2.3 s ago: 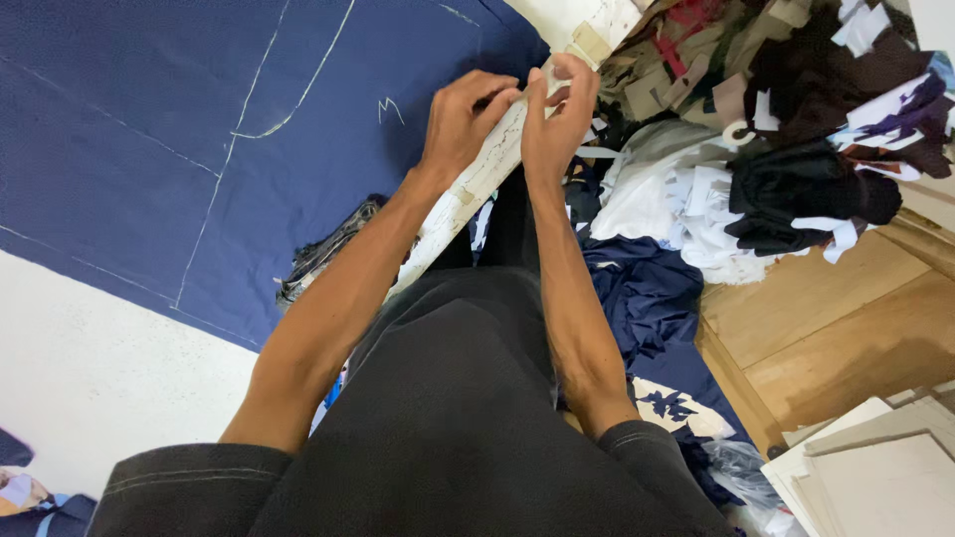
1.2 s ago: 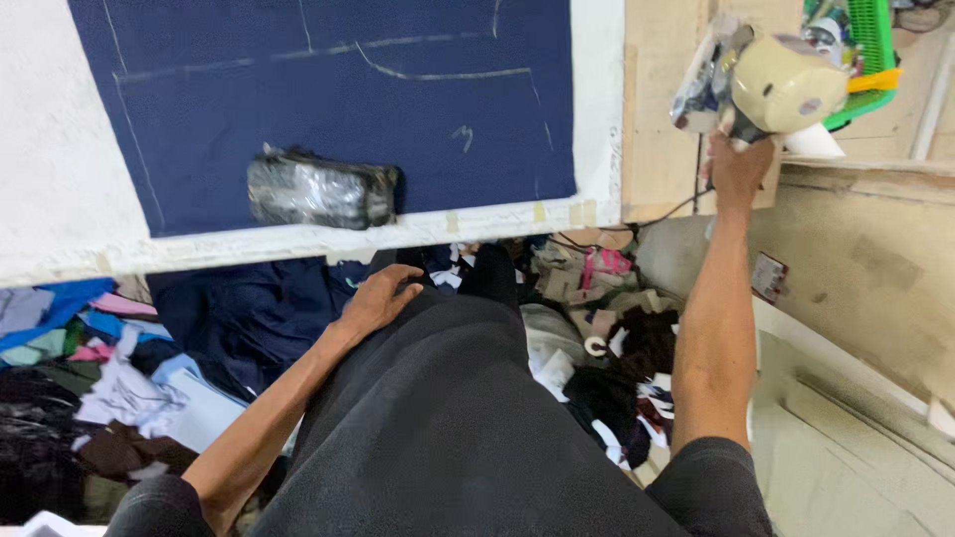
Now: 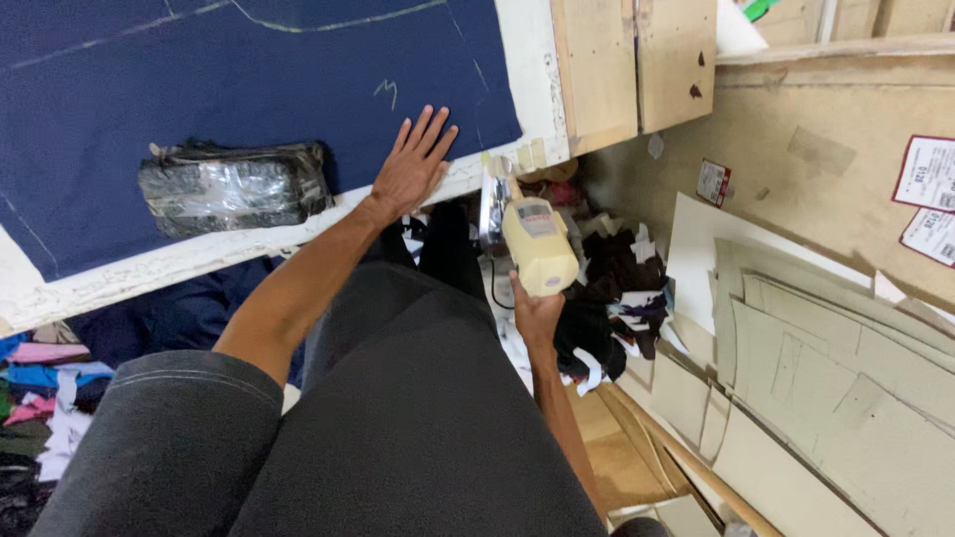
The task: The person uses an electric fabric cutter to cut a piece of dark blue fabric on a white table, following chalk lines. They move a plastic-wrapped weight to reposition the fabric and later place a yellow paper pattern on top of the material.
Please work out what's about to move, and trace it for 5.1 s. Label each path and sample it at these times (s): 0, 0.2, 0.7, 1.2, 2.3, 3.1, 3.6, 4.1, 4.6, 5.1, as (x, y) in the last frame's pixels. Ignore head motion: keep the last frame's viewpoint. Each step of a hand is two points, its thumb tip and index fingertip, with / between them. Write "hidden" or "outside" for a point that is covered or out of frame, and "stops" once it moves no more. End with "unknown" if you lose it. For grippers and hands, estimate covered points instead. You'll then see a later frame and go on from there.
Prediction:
cream electric fabric cutter: (531, 239) (524, 234) (519, 229) (533, 224) (515, 213) (517, 215) (532, 222) (626, 85) (637, 59) (639, 61)
left hand: (450, 164)/(455, 127) (450, 169)/(456, 140) (452, 162)/(459, 149) (454, 152)/(453, 136) (446, 145)/(465, 130) (454, 150)/(481, 130) (457, 149)/(480, 118) (455, 132)/(481, 101) stops
right hand: (513, 274)/(523, 267) (515, 272)/(523, 261) (512, 268)/(522, 249) (514, 265)/(529, 250) (506, 253)/(518, 235) (505, 264)/(522, 239) (513, 256)/(542, 238) (593, 123)/(604, 122) (596, 111)/(598, 109) (595, 110)/(606, 105)

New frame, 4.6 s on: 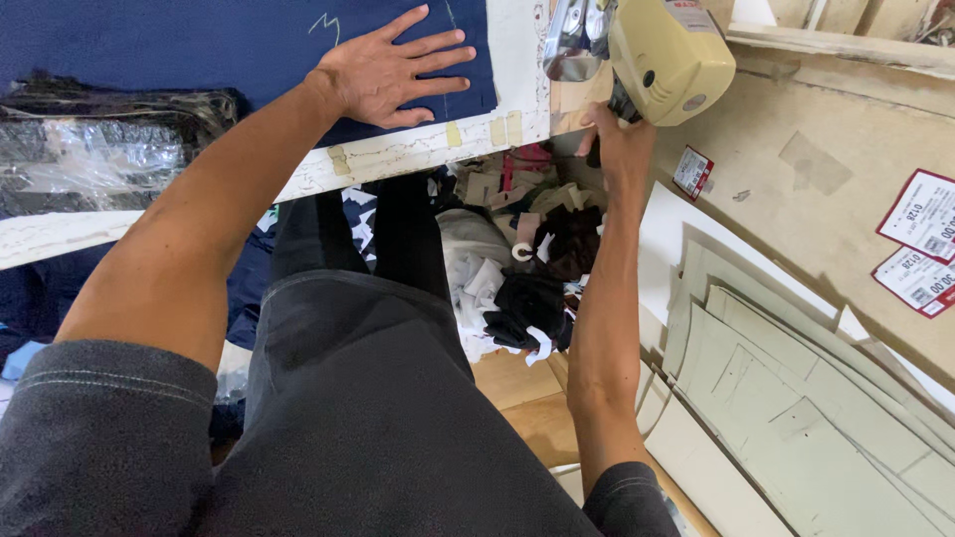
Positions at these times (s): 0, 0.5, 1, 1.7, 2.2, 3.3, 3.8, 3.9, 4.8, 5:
cream electric fabric cutter: (652, 54) (651, 54) (649, 50) (649, 47) (649, 48) (645, 52) (671, 134) (675, 179) (610, 378) (614, 380)
left hand: (431, 115)/(462, 81) (431, 116)/(463, 80) (432, 115)/(463, 80) (432, 114)/(463, 79) (433, 116)/(464, 80) (428, 121)/(459, 86) (389, 108)/(408, 64) (340, 111)/(348, 65) (544, 104)/(568, 65) (540, 157)/(560, 120)
right hand: (596, 111)/(598, 107) (594, 106)/(607, 100) (593, 105)/(600, 108) (593, 107)/(608, 90) (594, 106)/(600, 108) (604, 98)/(614, 89) (594, 177)/(601, 179) (584, 223)/(584, 223) (560, 373)/(565, 376) (562, 384)/(574, 382)

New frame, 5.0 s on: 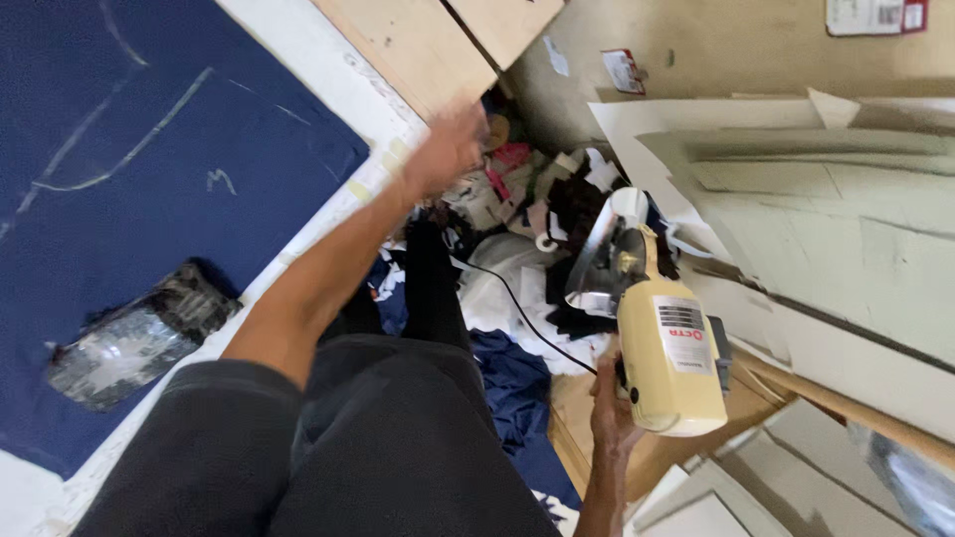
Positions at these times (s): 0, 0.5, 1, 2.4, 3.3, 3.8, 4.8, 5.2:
cream electric fabric cutter: (661, 331) (484, 300) (381, 341) (463, 320) (429, 286) (432, 284) (450, 262) (451, 261)
left hand: (481, 150)/(482, 106) (240, 304)/(244, 282) (124, 341)/(134, 323) (337, 262)/(328, 238) (356, 252)/(340, 229) (344, 242)/(340, 226) (357, 230)/(367, 204) (358, 229)/(367, 200)
right hand: (603, 360)/(618, 352) (515, 340)/(522, 328) (444, 346)/(443, 329) (468, 371)/(471, 356) (438, 329)/(441, 314) (443, 326)/(447, 309) (454, 311)/(452, 292) (457, 308)/(459, 288)

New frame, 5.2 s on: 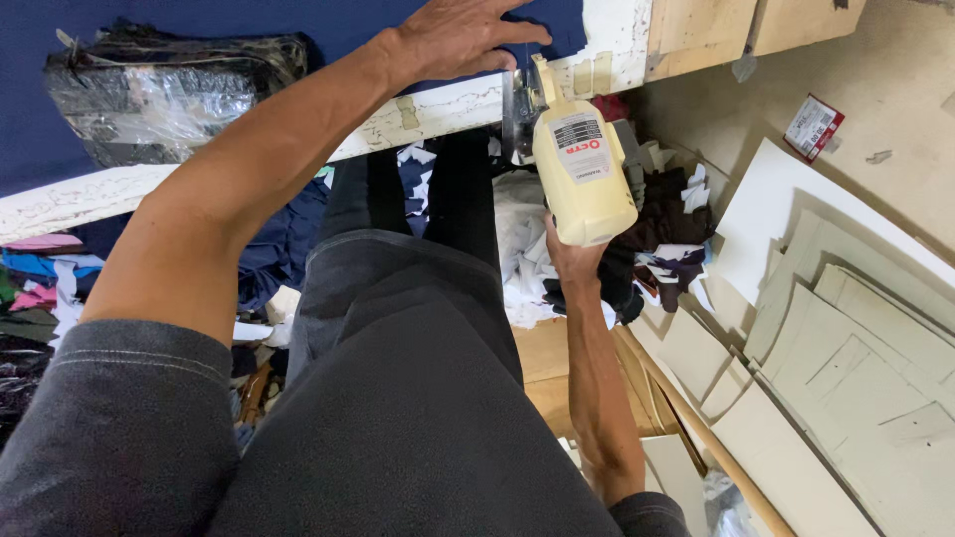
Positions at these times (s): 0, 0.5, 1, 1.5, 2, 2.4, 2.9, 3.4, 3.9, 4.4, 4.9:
cream electric fabric cutter: (575, 161) (578, 160) (581, 156) (577, 146) (578, 132) (576, 120) (574, 112) (579, 112) (572, 105) (562, 99) (559, 92)
left hand: (513, 69)/(547, 40) (510, 74)/(549, 39) (517, 64)/outside (514, 55)/outside (510, 46)/outside (511, 42)/outside (509, 36)/outside (515, 33)/outside (517, 31)/outside (515, 26)/outside (510, 21)/outside
right hand: (551, 212)/(567, 193) (549, 208)/(579, 186) (550, 206)/(587, 185) (548, 197)/(573, 177) (545, 181)/(567, 162) (541, 167)/(562, 148) (529, 157)/(538, 156) (526, 153)/(541, 150) (511, 142)/(528, 131) (498, 128)/(507, 121) (486, 119)/(490, 119)

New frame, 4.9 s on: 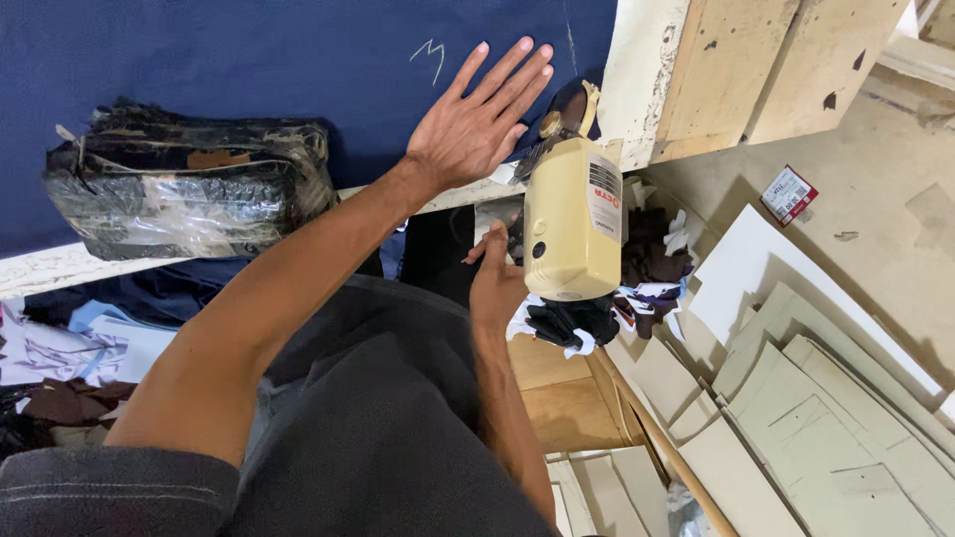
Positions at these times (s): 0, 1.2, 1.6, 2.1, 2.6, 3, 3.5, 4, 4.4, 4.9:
cream electric fabric cutter: (570, 206) (579, 188) (615, 174) (630, 177) (636, 158) (634, 137) (642, 97) (651, 63) (654, 34) outside
left hand: (525, 130)/(546, 70) (505, 113)/(540, 56) (519, 114)/(546, 48) (530, 51)/outside (537, 50)/outside (539, 51)/outside (537, 48)/outside (535, 49)/outside (537, 48)/outside (539, 42)/outside
right hand: (497, 226)/(499, 220) (498, 196)/(488, 199) (540, 197)/(551, 200) (598, 218)/(613, 203) (603, 210)/(620, 189) (601, 186)/(621, 165) (604, 158)/(618, 142) (608, 127)/(624, 105) (609, 107)/(624, 83) (608, 51)/(637, 21)

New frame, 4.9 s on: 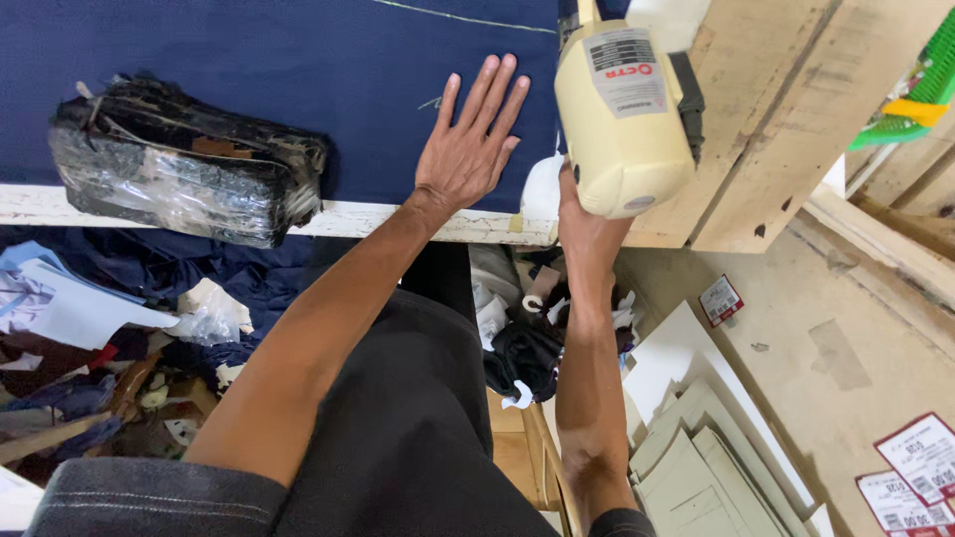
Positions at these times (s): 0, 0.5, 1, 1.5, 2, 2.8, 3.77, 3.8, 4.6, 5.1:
cream electric fabric cutter: (622, 110) (687, 45) outside outside outside outside outside outside outside outside
left hand: (517, 137)/(524, 79) (532, 130)/(534, 67) (549, 84)/(537, 9) (555, 78)/(544, 1) (559, 76)/outside (562, 77)/outside (528, 50)/outside (513, 45)/outside (465, 5)/outside outside
right hand: (569, 165)/(598, 149) (636, 124)/(657, 96) (744, 26)/outside outside outside outside outside outside outside outside

